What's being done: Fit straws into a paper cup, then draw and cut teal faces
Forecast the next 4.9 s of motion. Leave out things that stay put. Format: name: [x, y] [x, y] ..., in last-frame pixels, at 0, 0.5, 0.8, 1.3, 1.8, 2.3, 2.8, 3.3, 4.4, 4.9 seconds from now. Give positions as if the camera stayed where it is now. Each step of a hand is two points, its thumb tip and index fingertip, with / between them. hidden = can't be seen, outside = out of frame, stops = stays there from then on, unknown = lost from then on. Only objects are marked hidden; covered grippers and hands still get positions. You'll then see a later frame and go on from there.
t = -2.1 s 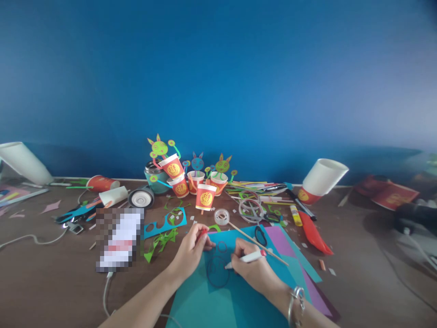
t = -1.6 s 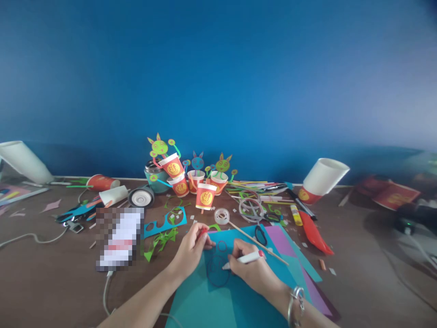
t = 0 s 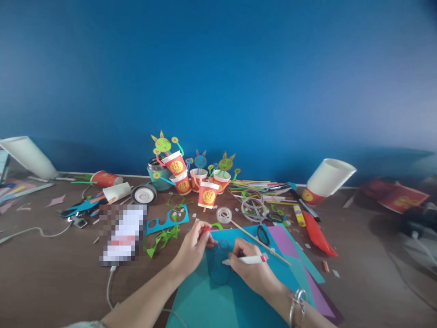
right hand: [230, 255]/[238, 262] [226, 260]/[232, 265] [224, 261]/[230, 266] [222, 263]/[229, 267] [224, 260]/[230, 265] [224, 261]/[231, 267] [224, 261]/[231, 267] [224, 260]/[230, 267] [233, 253]/[240, 262] [231, 254]/[238, 263]

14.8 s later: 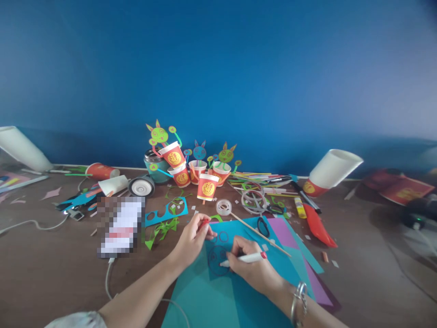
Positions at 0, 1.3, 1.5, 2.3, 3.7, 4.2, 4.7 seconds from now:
white marker with red end: [244, 259] [245, 257] [244, 258] [245, 258] [253, 244] [245, 244] [247, 243]
right hand: [228, 254]/[237, 262] [229, 251]/[237, 259] [228, 251]/[237, 259] [230, 253]/[238, 260] [234, 236]/[242, 246] stops

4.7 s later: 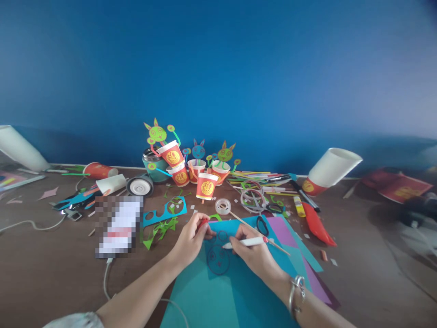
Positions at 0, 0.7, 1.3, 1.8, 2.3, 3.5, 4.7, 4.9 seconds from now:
white marker with red end: [246, 242] [247, 244] [240, 249] [239, 247] [237, 248] [249, 244] [252, 237] [253, 235]
left hand: [210, 222]/[210, 222] [210, 222]/[210, 222] [210, 222]/[210, 222] [210, 222]/[210, 222] [210, 222]/[209, 222] [211, 222]/[210, 222] [206, 219]/[206, 219] [203, 217]/[203, 216]
right hand: [231, 237]/[238, 247] [232, 239]/[240, 247] [225, 244]/[232, 251] [223, 243]/[230, 250] [221, 245]/[228, 251] [235, 237]/[242, 248] [238, 227]/[243, 239] [239, 225]/[246, 238]

